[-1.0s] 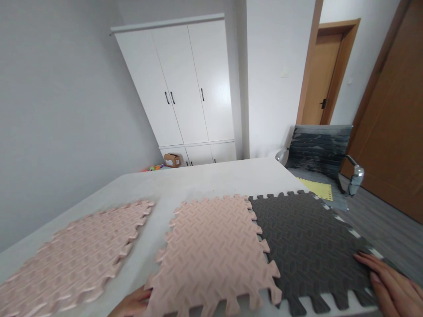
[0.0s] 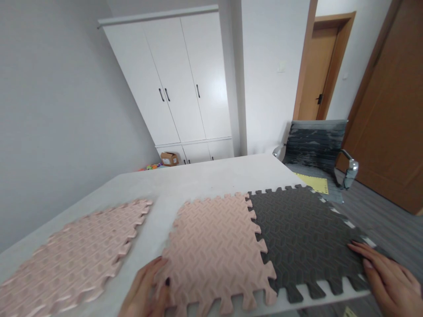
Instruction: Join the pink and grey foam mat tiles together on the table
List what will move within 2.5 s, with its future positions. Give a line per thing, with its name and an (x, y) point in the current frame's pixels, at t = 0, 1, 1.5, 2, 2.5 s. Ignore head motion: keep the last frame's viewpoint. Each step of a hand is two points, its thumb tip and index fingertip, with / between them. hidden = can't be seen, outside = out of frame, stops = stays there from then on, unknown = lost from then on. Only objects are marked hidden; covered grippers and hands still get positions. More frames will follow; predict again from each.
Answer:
right hand: (365, 268)/(353, 250) (362, 267)/(350, 248) (331, 243)/(325, 225) (247, 215)/(243, 202) (245, 216)/(244, 204)

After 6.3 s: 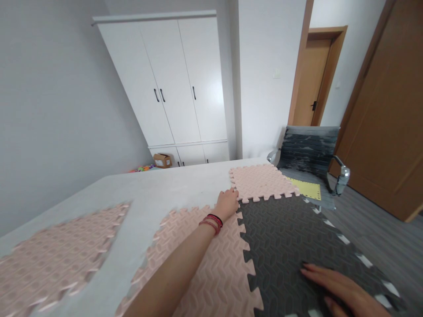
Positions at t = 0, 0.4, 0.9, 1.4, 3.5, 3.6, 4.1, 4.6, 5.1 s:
pink foam mat tile: (59, 255) (59, 255) (59, 255) (59, 255) (141, 166) (171, 164) (206, 186) (204, 187) (202, 188)
left hand: (241, 202)/(238, 196) (249, 210)/(248, 203) (256, 206)/(254, 199) (260, 210)/(256, 202) (119, 199)/(119, 200) (140, 198)/(139, 198) (171, 211)/(176, 207) (169, 212)/(172, 206) (167, 212)/(173, 207)
right hand: (333, 285)/(310, 261) (295, 200)/(287, 190) (274, 201)/(269, 194) (283, 197)/(280, 188) (282, 211)/(279, 197) (282, 211)/(279, 197) (282, 210)/(279, 197) (276, 206)/(275, 198) (235, 196)/(233, 191)

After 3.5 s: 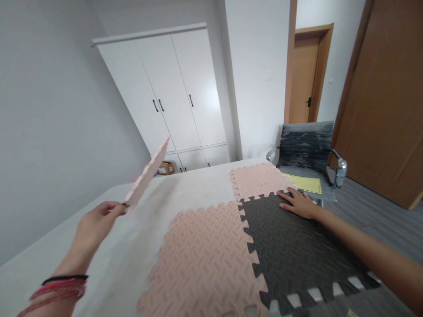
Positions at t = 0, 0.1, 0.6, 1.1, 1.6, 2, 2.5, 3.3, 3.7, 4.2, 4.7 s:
pink foam mat tile: (148, 173) (175, 170) (209, 187) (208, 189) stops
left hand: (132, 204)/(131, 205) (150, 202)/(149, 202) (178, 213)/(182, 209) (176, 214)/(179, 208) (175, 214)/(180, 209) (173, 215)/(180, 210) (177, 217)/(184, 208) (178, 217)/(186, 210) (177, 220)/(187, 212) (178, 220)/(187, 212) (184, 220)/(192, 211)
right hand: (280, 205)/(278, 193) (280, 205)/(278, 192) (280, 204)/(278, 192) (275, 201)/(274, 193) (237, 195)/(234, 190) (234, 198)/(235, 193) (234, 200)/(234, 194) (233, 201)/(233, 197) (233, 200)/(234, 200) (233, 200)/(234, 199) (207, 215)/(207, 209)

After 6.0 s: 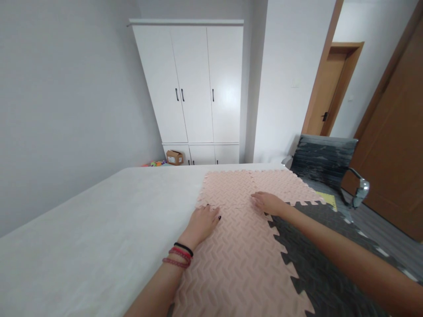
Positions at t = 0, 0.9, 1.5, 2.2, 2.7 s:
right hand: (255, 203)/(252, 197) (254, 183)/(252, 176) (253, 176)/(250, 173) (251, 174)/(250, 172) (250, 172)/(249, 164)

